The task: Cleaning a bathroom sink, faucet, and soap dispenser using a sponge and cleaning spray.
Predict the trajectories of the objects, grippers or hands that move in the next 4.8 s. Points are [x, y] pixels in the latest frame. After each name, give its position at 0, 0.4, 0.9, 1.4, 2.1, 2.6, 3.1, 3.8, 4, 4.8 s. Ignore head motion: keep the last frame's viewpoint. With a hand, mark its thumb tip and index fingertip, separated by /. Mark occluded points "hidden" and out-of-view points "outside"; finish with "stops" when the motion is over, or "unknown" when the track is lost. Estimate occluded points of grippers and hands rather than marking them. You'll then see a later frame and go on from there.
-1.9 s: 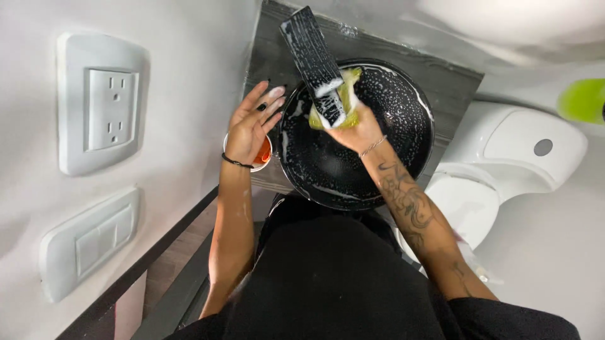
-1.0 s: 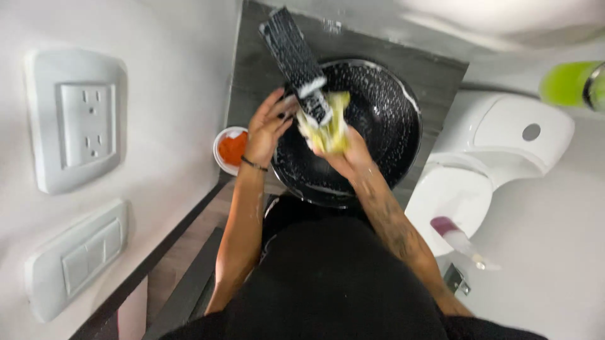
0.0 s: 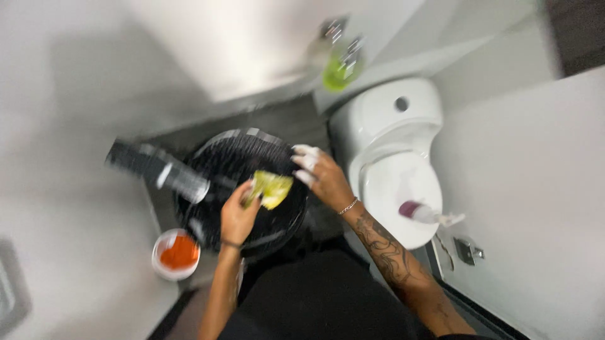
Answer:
yellow-green sponge: [270, 189] [248, 203] [255, 195] [230, 198] [216, 216] [243, 183] [344, 98] [299, 88] [294, 85] [321, 76]
green soap dispenser: [341, 68] [331, 103] [350, 91] [354, 52] [239, 201] stops
left hand: [258, 199]/[251, 183] [236, 211]/[228, 196] [241, 201]/[234, 186] [217, 206]/[205, 193] [202, 225]/[188, 214] [224, 191]/[215, 175] [274, 138]/[268, 114] [281, 157]/[280, 139] [269, 166]/[270, 148] [255, 181]/[258, 163]
right hand: [298, 174]/[296, 158] [309, 115]/[339, 82] [321, 108]/[350, 69] [338, 66]/[378, 15] [246, 199]/[251, 175] [259, 176]/[254, 170] [334, 114]/[344, 95] [285, 103]/[296, 93] [295, 75]/[302, 61] [314, 105]/[308, 104]

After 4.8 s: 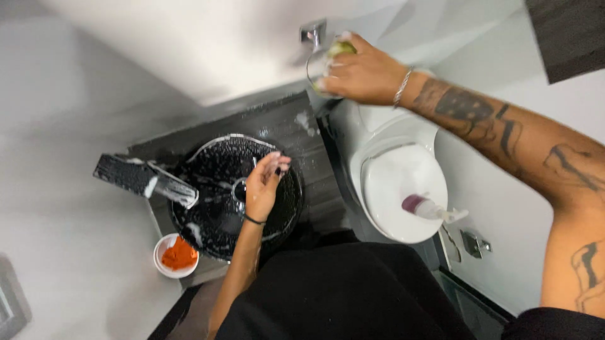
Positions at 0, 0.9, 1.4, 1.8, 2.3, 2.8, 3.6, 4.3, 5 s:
yellow-green sponge: [335, 59] [344, 47] [367, 38] [335, 35] [315, 65] [359, 45] [335, 62] [324, 76] [360, 75]
left hand: [277, 172]/[278, 154] [267, 173]/[267, 156] [263, 173]/[262, 156] [262, 170]/[263, 154] [255, 179]/[254, 161] [233, 189]/[231, 172] [246, 193]/[246, 177] [246, 194]/[246, 176] [247, 199]/[246, 179]
right hand: [330, 89]/[324, 89] [345, 49]/[341, 32] [366, 43]/[371, 35] [350, 27]/[346, 15] [338, 56]/[335, 56] [373, 49]/[375, 38] [339, 51]/[328, 52] [335, 80]/[336, 65] [372, 79]/[359, 65]

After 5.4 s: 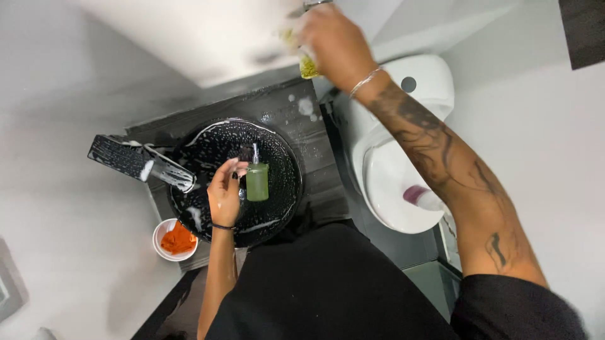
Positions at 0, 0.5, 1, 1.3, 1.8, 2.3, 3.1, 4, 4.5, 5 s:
yellow-green sponge: [304, 55] [348, 26] [324, 104] [316, 119] [296, 103] [302, 93] [318, 198] [169, 256] [158, 232] [129, 138]
white tub of orange paste: [176, 239] [176, 239] [176, 239] [176, 239] [176, 239] [176, 239] [176, 239] [149, 313] [154, 312] [167, 311]
left hand: [234, 180]/[236, 162] [230, 187]/[230, 169] [244, 177]/[246, 159] [224, 218]/[224, 199] [230, 226]/[232, 208] [245, 233]/[247, 215] [200, 290]/[186, 281] [159, 327]/[154, 318] [160, 329]/[155, 317] [165, 321]/[160, 309]
right hand: [312, 47]/[301, 42] [359, 22]/[355, 10] [330, 103]/[330, 97] [316, 127]/[313, 115] [299, 130]/[303, 124] [304, 117]/[305, 109] [295, 225]/[299, 215] [180, 268]/[174, 258] [168, 236]/[154, 226] [134, 160]/[122, 146]

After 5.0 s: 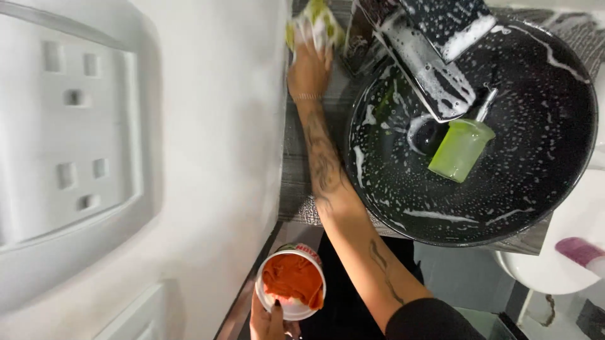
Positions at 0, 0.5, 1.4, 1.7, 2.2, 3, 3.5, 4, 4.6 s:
yellow-green sponge: [315, 26] [329, 36] [356, 56] [418, 56] [544, 147] [325, 239] [552, 229] outside [581, 193]
green soap dispenser: [461, 149] [461, 149] [461, 149] [461, 149] [461, 149] [461, 149] [461, 149] [461, 149] [453, 176]
white tub of orange paste: [291, 282] [309, 268] [330, 283] [320, 288] [350, 289] outside [374, 291] [391, 243] [391, 243]
left hand: [274, 291]/[263, 268] [293, 285]/[287, 265] [326, 297]/[302, 278] [320, 308]/[294, 286] [329, 301]/[307, 276] outside [344, 297]/[329, 271] [376, 243]/[346, 224] [480, 184]/[458, 153]
right hand: [303, 61]/[299, 35] [398, 220]/[394, 205] [375, 58]/[354, 47] [440, 77]/[418, 68] [528, 183]/[530, 164] [337, 251]/[327, 244] [520, 250]/[547, 228] [598, 247]/outside [564, 206]/[596, 178]

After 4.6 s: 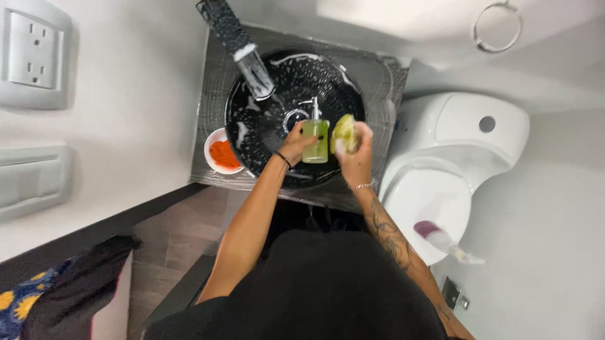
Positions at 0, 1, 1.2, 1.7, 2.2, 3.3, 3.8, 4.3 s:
yellow-green sponge: [345, 134] [310, 125] [315, 114] [313, 120] [320, 100] [332, 108] [325, 111] [320, 117]
green soap dispenser: [315, 140] [298, 120] [296, 119] [298, 116] [301, 101] [304, 131] [309, 133] [302, 129]
left hand: [319, 140]/[312, 119] [295, 115]/[306, 105] [301, 127]/[305, 111] [305, 130]/[311, 107] [298, 118]/[288, 88] [290, 111]/[309, 109] [307, 129]/[302, 105] [307, 140]/[285, 99]
right hand: [337, 141]/[352, 125] [311, 134]/[317, 114] [313, 127]/[318, 105] [312, 130]/[317, 111] [318, 109]/[320, 86] [331, 120]/[336, 103] [322, 124]/[325, 102] [315, 130]/[315, 112]

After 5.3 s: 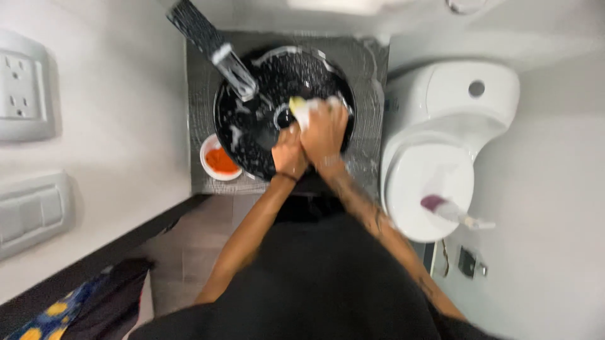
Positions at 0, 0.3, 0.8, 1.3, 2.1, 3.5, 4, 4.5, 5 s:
yellow-green sponge: [302, 110] [332, 134] [321, 132] [342, 123] [337, 129] [322, 127] [330, 142] [331, 105] [329, 105]
green soap dispenser: [303, 134] [303, 134] [315, 111] [321, 118] [317, 121] [296, 108] [307, 104] [310, 130] [306, 108]
left hand: [305, 142]/[299, 124] [312, 140]/[300, 120] [307, 121]/[304, 107] [305, 118]/[309, 93] [309, 113]/[315, 95] [313, 105]/[296, 90] [322, 114]/[294, 91] [322, 139]/[322, 101] [316, 115]/[298, 93]
right hand: [304, 119]/[303, 107] [327, 134]/[321, 127] [328, 139]/[328, 122] [342, 125]/[341, 112] [333, 136]/[341, 116] [309, 147]/[311, 128] [335, 142]/[335, 123] [327, 113]/[324, 87] [328, 108]/[328, 96]

